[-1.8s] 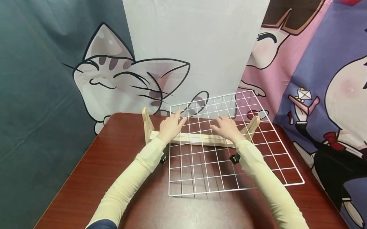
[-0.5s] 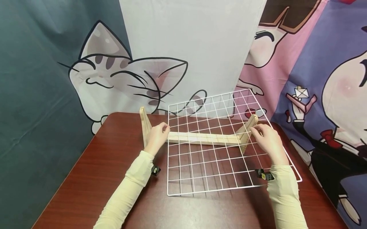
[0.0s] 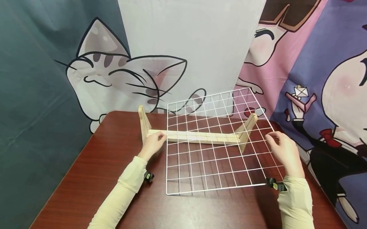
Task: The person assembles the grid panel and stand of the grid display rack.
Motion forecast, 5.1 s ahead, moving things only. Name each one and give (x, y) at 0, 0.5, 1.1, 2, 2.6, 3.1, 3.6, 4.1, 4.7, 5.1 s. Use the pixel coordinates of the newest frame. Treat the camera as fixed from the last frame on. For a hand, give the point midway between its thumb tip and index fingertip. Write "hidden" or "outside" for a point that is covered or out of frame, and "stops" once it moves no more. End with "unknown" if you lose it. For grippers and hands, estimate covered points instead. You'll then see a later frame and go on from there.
white wire grid panel: (217, 134) (217, 134) (217, 134) (217, 133) (218, 130) (218, 125) (219, 123) (221, 115) (224, 107) (224, 99)
left hand: (165, 136) (163, 142) (167, 153) (169, 162) (169, 160) (170, 154) (168, 151) (165, 145) (166, 146) (162, 142)
right hand: (270, 135) (280, 139) (282, 149) (284, 151) (285, 150) (286, 146) (290, 147) (291, 146) (292, 145) (289, 140)

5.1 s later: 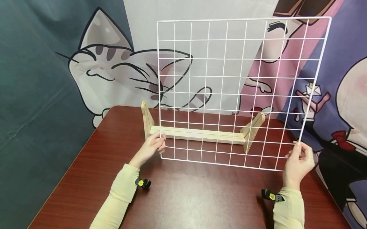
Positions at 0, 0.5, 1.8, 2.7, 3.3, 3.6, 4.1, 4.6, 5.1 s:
white wire grid panel: (231, 97) (227, 90) (219, 72) (218, 67) (215, 61) (217, 58) (219, 53) (217, 48) (217, 41)
left hand: (164, 140) (157, 135) (149, 122) (146, 117) (144, 109) (144, 105) (145, 99) (142, 95) (143, 87)
right hand: (299, 142) (286, 141) (275, 132) (273, 128) (275, 122) (277, 119) (277, 113) (278, 108) (281, 100)

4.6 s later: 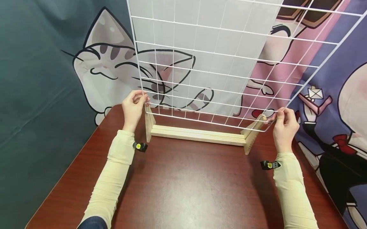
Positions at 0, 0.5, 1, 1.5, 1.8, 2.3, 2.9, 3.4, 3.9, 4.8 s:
white wire grid panel: (220, 49) (220, 42) (219, 38) (217, 37) (215, 39) (215, 40) (216, 42) (214, 48) (217, 52) (218, 57)
left hand: (145, 94) (146, 86) (145, 80) (143, 83) (143, 84) (144, 87) (145, 88) (146, 91) (146, 92) (147, 94)
right hand: (279, 110) (282, 102) (280, 96) (276, 93) (275, 93) (275, 93) (275, 97) (273, 99) (271, 102) (267, 107)

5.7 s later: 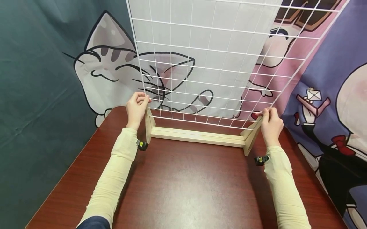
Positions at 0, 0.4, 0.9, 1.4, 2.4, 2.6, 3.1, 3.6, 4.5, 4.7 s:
white wire grid panel: (217, 61) (217, 62) (216, 62) (216, 63) (215, 67) (216, 68) (215, 68) (214, 68) (216, 74) (216, 74)

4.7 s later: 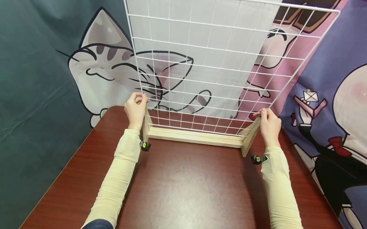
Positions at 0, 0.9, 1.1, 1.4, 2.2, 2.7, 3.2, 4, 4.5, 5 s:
white wire grid panel: (215, 74) (214, 78) (214, 79) (214, 80) (214, 81) (214, 84) (214, 88) stops

